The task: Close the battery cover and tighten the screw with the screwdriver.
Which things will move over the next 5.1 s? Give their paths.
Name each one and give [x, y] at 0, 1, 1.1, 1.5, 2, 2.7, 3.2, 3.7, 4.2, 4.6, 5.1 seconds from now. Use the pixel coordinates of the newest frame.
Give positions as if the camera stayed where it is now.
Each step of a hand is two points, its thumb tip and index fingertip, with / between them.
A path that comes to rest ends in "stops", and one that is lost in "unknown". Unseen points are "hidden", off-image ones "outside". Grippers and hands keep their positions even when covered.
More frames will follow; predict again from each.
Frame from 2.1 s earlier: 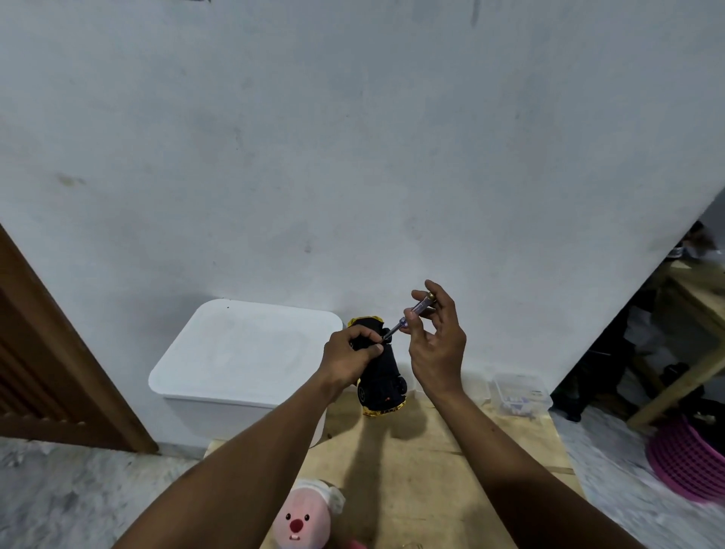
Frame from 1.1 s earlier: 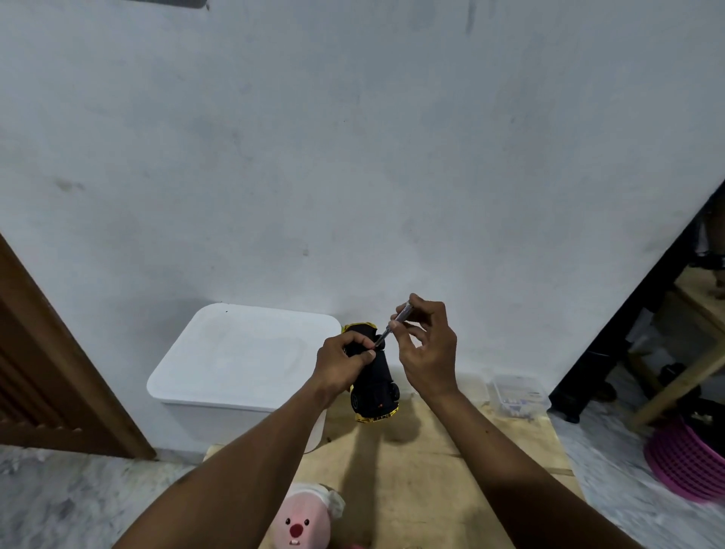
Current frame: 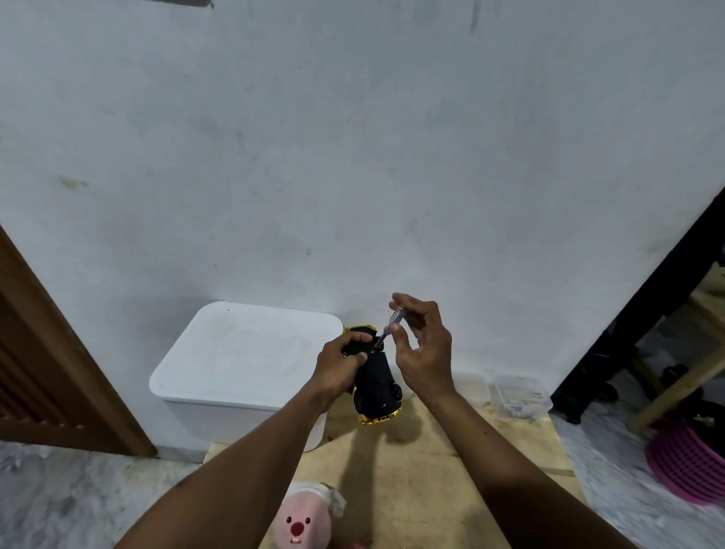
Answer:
small clear screwdriver: [391, 325] [395, 322] [395, 320] [397, 321] [395, 321] [394, 324] [396, 319] [393, 321] [393, 323] [407, 320] [416, 321]
left hand: [361, 356]/[373, 338] [357, 356]/[371, 337] [357, 357]/[370, 339] [359, 355]/[373, 337] [358, 355]/[371, 337] [359, 355]/[373, 336] [355, 353]/[369, 334] [357, 355]/[371, 337] [360, 356]/[372, 338] [361, 358]/[374, 332] [378, 359]/[375, 349]
right hand: [397, 324]/[402, 302] [397, 323]/[410, 299] [401, 323]/[411, 300] [400, 322]/[411, 300] [394, 324]/[406, 299] [393, 322]/[405, 299] [393, 322]/[411, 294] [400, 325]/[408, 295] [395, 324]/[402, 294] [406, 322]/[420, 296] [415, 318]/[433, 294]

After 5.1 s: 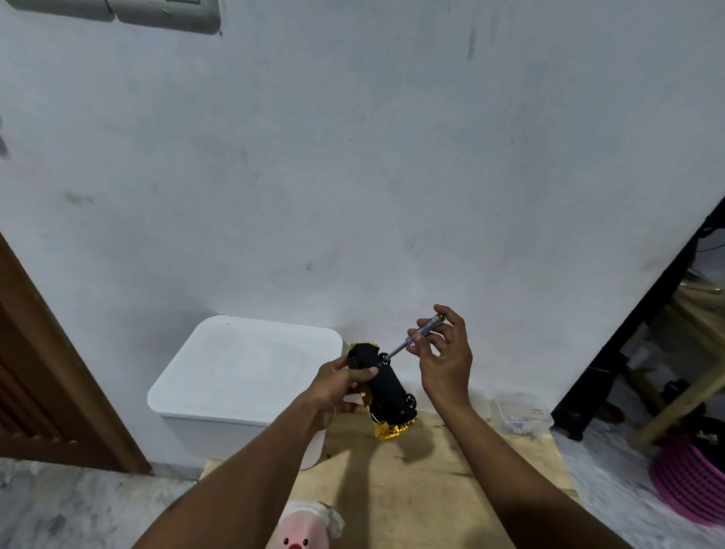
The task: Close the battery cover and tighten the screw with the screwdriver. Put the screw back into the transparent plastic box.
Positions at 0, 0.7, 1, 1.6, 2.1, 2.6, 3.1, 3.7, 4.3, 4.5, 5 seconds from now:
gold toy car: [381, 391] [379, 389] [380, 398] [387, 462] [380, 482] [367, 472] stops
small clear screwdriver: [416, 336] [428, 345] [445, 348] [442, 403] [431, 428] [409, 397] [400, 402] [407, 395] hidden hidden hidden
clear plastic box lid: hidden hidden hidden [378, 391] [378, 391] [378, 391] [381, 388] [385, 379] [388, 374] [384, 380] [383, 392]
left hand: [378, 375]/[375, 364] [397, 367]/[384, 345] [398, 367]/[385, 348] [408, 446]/[381, 420] [395, 467]/[366, 442] [367, 404]/[369, 384] [363, 397]/[368, 377] [363, 373]/[370, 364] [373, 370]/[373, 363] [367, 389]/[371, 380] [362, 403]/[370, 375]
right hand: [414, 334]/[433, 310] [429, 342]/[450, 319] [447, 346]/[466, 321] [436, 396]/[436, 368] [423, 422]/[415, 397] [398, 404]/[391, 386] [398, 408]/[393, 390] [408, 404]/[401, 391] [382, 393]/[376, 390] [393, 391]/[385, 387] [398, 407]/[393, 394]

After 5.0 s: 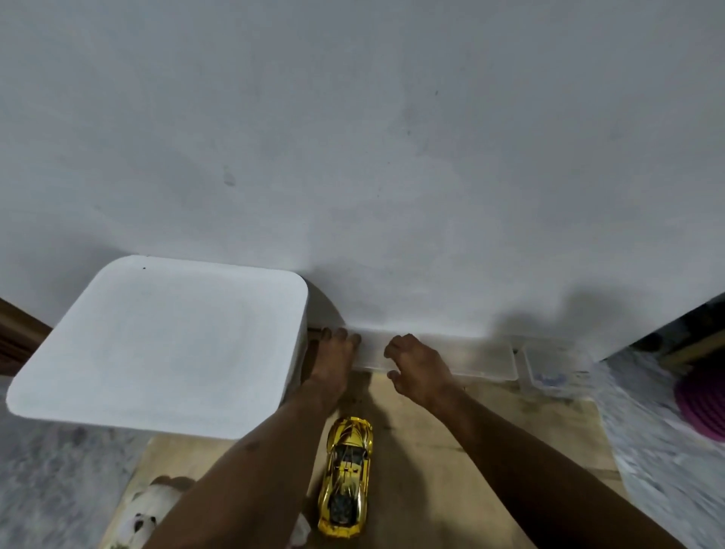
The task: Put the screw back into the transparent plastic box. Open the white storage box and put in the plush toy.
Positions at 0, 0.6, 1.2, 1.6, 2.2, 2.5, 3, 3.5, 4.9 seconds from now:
white storage box lid: [167, 342] [167, 342] [167, 342] [169, 353] [152, 354] [131, 359] [109, 357] [63, 368] outside
left hand: [343, 365]/[355, 328] [382, 357]/[371, 333] [152, 318]/[148, 299] [66, 325]/[66, 332] [54, 322]/[75, 326] [50, 318]/[65, 332] [41, 319]/[61, 326] [36, 297]/[34, 311] [444, 479]/[416, 469]
right hand: [392, 369]/[386, 350] [399, 361]/[394, 341] [307, 334]/[317, 325] [273, 325]/[294, 334] [287, 309]/[304, 327] [284, 308]/[302, 322] [276, 305]/[293, 314] [283, 306]/[302, 318] [597, 486]/[605, 499]

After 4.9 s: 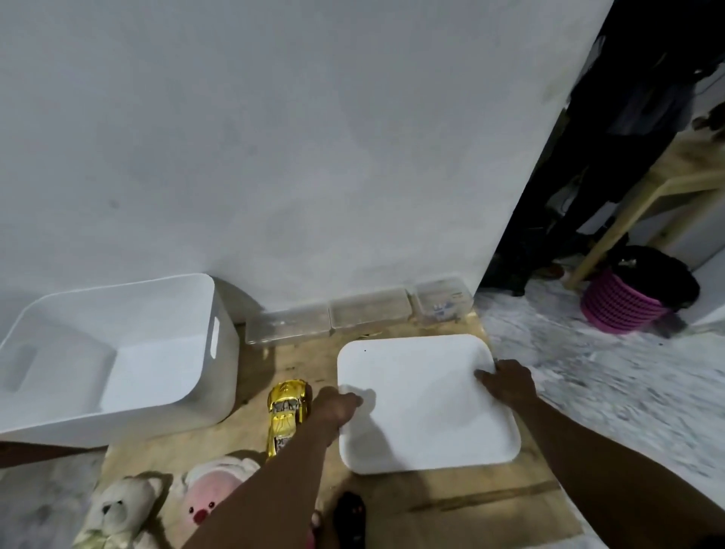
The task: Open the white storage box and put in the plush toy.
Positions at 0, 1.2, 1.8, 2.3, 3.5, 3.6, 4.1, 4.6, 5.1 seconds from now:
white storage box lid: [425, 402] [386, 416] stops
white teddy bear: [117, 522] [120, 548] outside outside [80, 384] stops
pink beaver plush with blue outfit: [212, 503] [205, 522] [161, 523] [22, 355] [181, 361] stops
pink dolphin plush: outside outside outside outside outside outside outside outside [159, 415]
black handheld gadget: [350, 521] [350, 521] [350, 521] [350, 521] [350, 521] [350, 521] [350, 521] [342, 521] [274, 355]
left hand: [361, 398]/[344, 402] [126, 537]/[104, 496] [67, 531]/[17, 493] outside [103, 344]/[111, 331] [137, 362]/[147, 351] [267, 473]/[273, 456] [298, 520]/[295, 491] [165, 376]/[180, 349]
right hand: [472, 368]/[486, 378] [161, 541]/[196, 471] outside/[136, 469] outside/[16, 295] [173, 321]/[174, 317] [204, 335]/[206, 334] [307, 503]/[326, 473] [317, 531]/[327, 493] [247, 376]/[243, 342]

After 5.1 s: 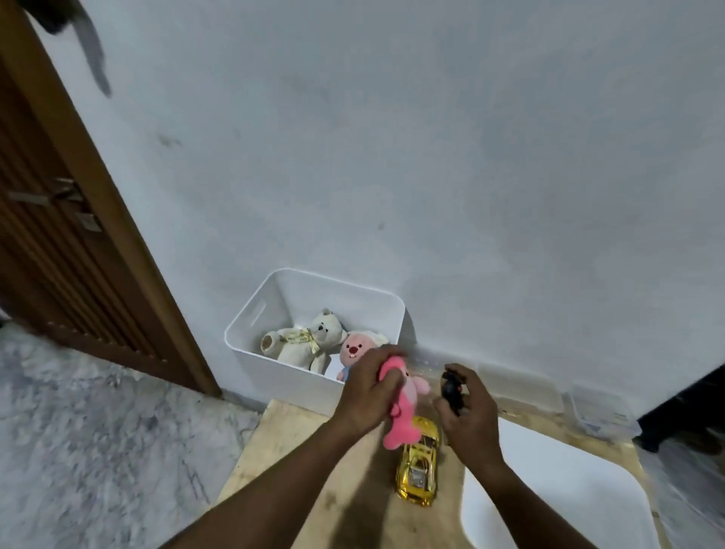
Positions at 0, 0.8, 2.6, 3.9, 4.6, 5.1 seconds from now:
white storage box lid: [558, 501] hidden [558, 431] [318, 328] stops
pink dolphin plush: [401, 402] [331, 364] hidden hidden hidden hidden
black handheld gadget: [452, 393] [340, 352] [340, 352] hidden hidden hidden
left hand: [396, 372]/[407, 355] [331, 310]/[326, 296] [471, 386]/[463, 389] [250, 295]/[258, 297] [253, 292]/[261, 288] [259, 292]/[266, 288]
right hand: [432, 401]/[442, 371] [356, 317]/[367, 301] [646, 431]/[660, 462] [385, 327]/[397, 333] [391, 322]/[408, 311] [393, 328]/[409, 310]

